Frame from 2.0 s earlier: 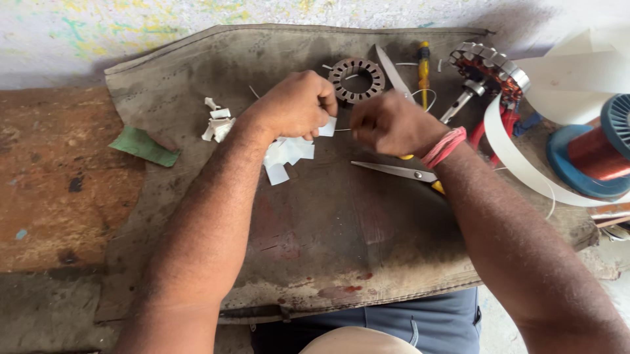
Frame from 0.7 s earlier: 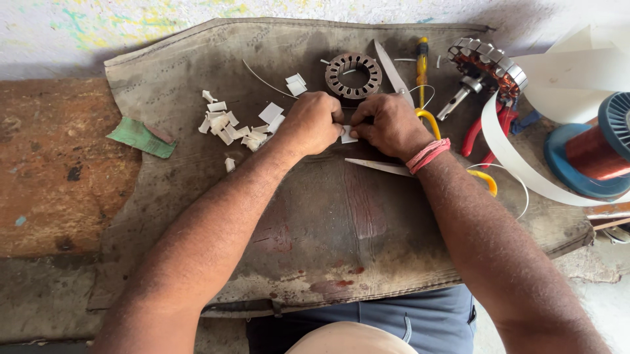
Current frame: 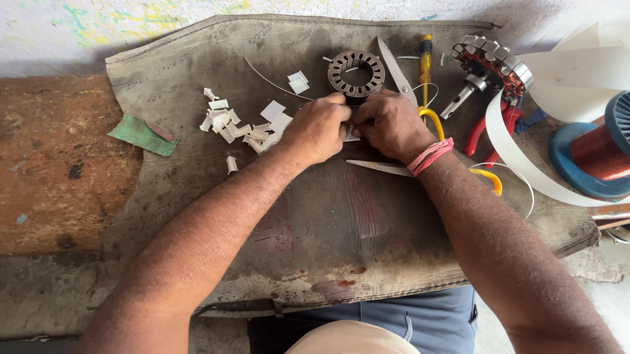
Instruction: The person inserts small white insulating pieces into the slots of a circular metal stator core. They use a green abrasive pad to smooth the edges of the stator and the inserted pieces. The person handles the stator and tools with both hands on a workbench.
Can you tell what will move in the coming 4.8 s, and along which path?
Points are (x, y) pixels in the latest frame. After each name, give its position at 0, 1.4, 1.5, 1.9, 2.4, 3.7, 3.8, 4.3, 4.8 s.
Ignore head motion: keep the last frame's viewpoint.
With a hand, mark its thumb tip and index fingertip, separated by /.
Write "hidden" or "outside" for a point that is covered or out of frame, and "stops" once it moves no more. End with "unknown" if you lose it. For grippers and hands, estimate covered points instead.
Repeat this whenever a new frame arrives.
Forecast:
yellow-handled scissors: (421, 172) (427, 185) (427, 186) (445, 158) (434, 145) (433, 151) (434, 148) (430, 150) (429, 153)
left hand: (341, 128)/(341, 127) (346, 147)/(347, 139) (347, 148)/(346, 138) (349, 147)/(341, 139) (350, 142)/(345, 136) (357, 144)/(346, 135) (358, 143)/(348, 132) (336, 129)/(344, 105) (334, 145)/(350, 101)
right hand: (357, 132)/(357, 123) (384, 183)/(381, 173) (386, 190)/(377, 175) (386, 138)/(387, 130) (363, 127)/(373, 126) (370, 132)/(380, 125) (374, 121)/(381, 118) (374, 142)/(362, 132) (366, 149)/(356, 133)

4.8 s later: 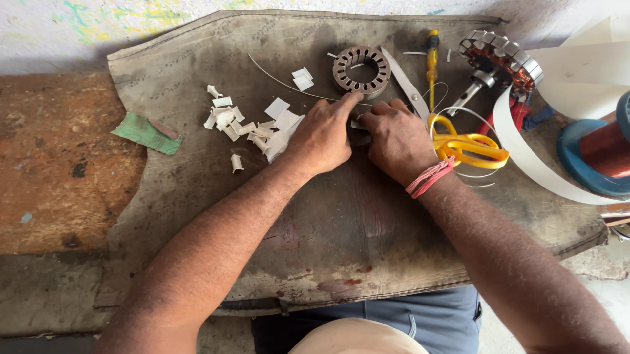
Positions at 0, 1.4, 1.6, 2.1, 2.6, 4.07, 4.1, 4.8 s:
small white insulating paper piece: (355, 124) (310, 73) (282, 71) stops
yellow-handled scissors: (435, 146) (436, 152) (436, 152) (434, 152) (404, 157) stops
green abrasive pad: (148, 134) (148, 134) (148, 134) (149, 145) (331, 99) (367, 67) (366, 69) (358, 83)
slotted metal stator core ring: (361, 72) (361, 72) (361, 72) (361, 72) (361, 72) (337, 78) stops
left hand: (341, 138)/(358, 94) (302, 72)/(309, 58) (271, 71)/(270, 32) (148, 157)/(159, 133) (333, 96)/(322, 76) (340, 33)/(335, 58) (341, 31)/(334, 60) (348, 34)/(334, 58)
right hand: (373, 141)/(363, 125) (371, 150)/(378, 148) (371, 150)/(377, 147) (369, 150)/(375, 147) (372, 92)/(365, 84) (368, 72)/(378, 74) (367, 73)/(378, 75) (355, 83)/(375, 87)

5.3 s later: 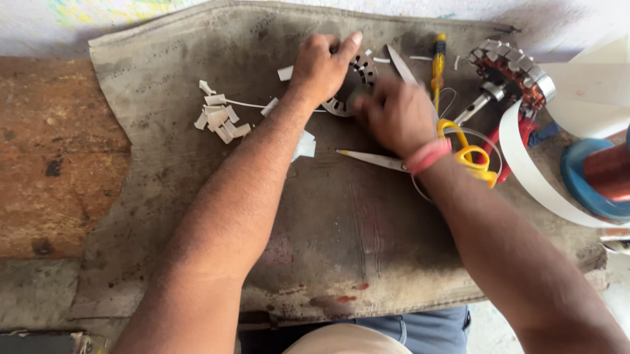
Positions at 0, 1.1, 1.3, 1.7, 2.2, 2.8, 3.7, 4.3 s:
green abrasive pad: (358, 96) (364, 75) (360, 95) (365, 77) (362, 101) (370, 71) (417, 61) (392, 90)
left hand: (358, 37)/(348, 59) (358, 44)/(343, 60) (362, 41)/(346, 60) (363, 42)/(348, 59) (366, 41)/(345, 57) (365, 42)/(345, 58) (368, 52)/(358, 54) (375, 56)/(357, 43)
right hand: (360, 89)/(380, 95) (362, 85)/(386, 93) (359, 93)/(383, 98) (361, 88)/(386, 95) (362, 93)/(383, 98) (366, 86)/(390, 91) (420, 65)/(424, 56) (393, 96)/(398, 75)

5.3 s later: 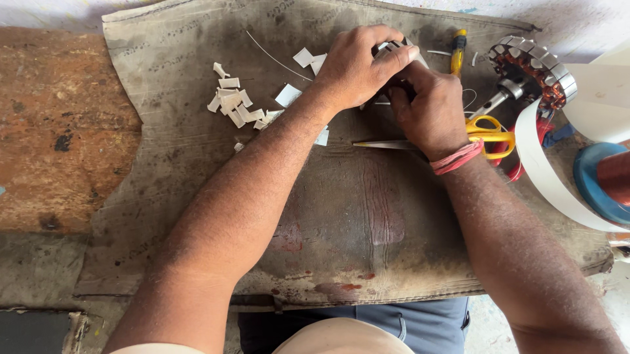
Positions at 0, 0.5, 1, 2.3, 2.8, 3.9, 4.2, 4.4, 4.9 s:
green abrasive pad: (399, 90) (390, 92) (393, 92) hidden hidden hidden hidden (393, 110) hidden
left hand: (414, 53)/(400, 42) (413, 40)/(402, 52) (418, 45)/(411, 51) (420, 52)/(410, 50) stops
right hand: (391, 88)/(393, 74) (389, 93)/(384, 80) (391, 104)/(399, 83) (384, 93)/(385, 87) (383, 93)/(388, 88) (388, 90)/(393, 82) (386, 87)/(389, 82) (385, 93)/(390, 90) (386, 88)/(390, 81)

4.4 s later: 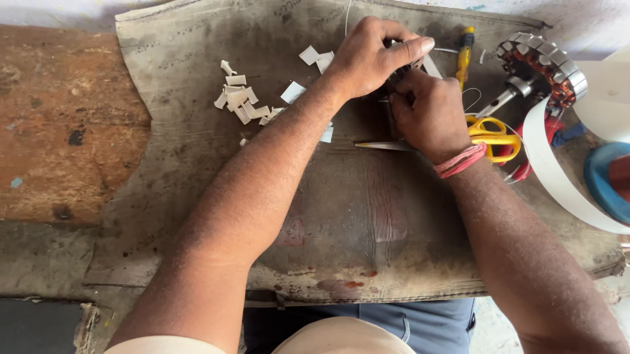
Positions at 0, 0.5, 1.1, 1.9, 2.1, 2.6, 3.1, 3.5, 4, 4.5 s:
green abrasive pad: (396, 106) hidden hidden hidden hidden hidden (399, 102) (424, 94) (420, 81) (403, 80)
slotted metal stator core ring: (397, 66) (387, 65) (391, 67) (389, 63) (393, 65) (388, 65) (395, 68) (385, 67) (380, 64) (385, 68)
left hand: (425, 45)/(415, 52) (426, 45)/(414, 47) (426, 46)/(414, 45) (425, 44)/(415, 46) (424, 44)/(414, 48) (424, 46)/(413, 45) (424, 44)/(414, 52) (409, 36)/(391, 55) (387, 3)/(366, 39) (409, 16)/(373, 48)
right hand: (388, 90)/(393, 87) (389, 84)/(393, 78) (390, 84)/(395, 79) (392, 84)/(395, 79) (391, 87)/(396, 84) (391, 86)/(395, 82) (395, 93)/(397, 89) (429, 89)/(431, 86) (433, 76)/(437, 67) (409, 85)/(412, 73)

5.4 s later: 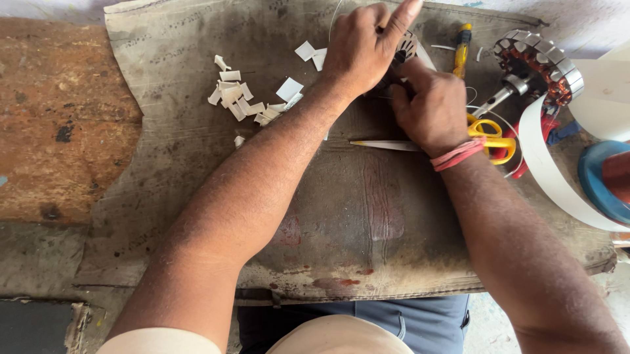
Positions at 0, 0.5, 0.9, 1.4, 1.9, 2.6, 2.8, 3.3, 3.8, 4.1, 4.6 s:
green abrasive pad: (397, 79) (400, 89) (395, 87) (393, 91) (391, 94) (392, 95) (392, 96) (393, 97) (389, 94) stops
left hand: (413, 10)/(376, 45) (400, 47)/(392, 25) (411, 29)/(409, 35) (405, 31)/(403, 37) (409, 28)/(407, 36) (407, 30)/(403, 37) (405, 33)/(402, 40) (408, 33)/(406, 38) (407, 31)/(405, 41) (406, 31)/(404, 37) (402, 28)/(401, 36)
right hand: (399, 85)/(402, 71) (394, 104)/(393, 74) (387, 92)/(390, 77) (378, 84)/(378, 72) (381, 89)/(386, 83) (380, 88)/(383, 82) (379, 83)/(378, 72) (381, 89)/(384, 88) (384, 86)/(384, 88) (381, 88)/(385, 91) (382, 93)/(390, 89)

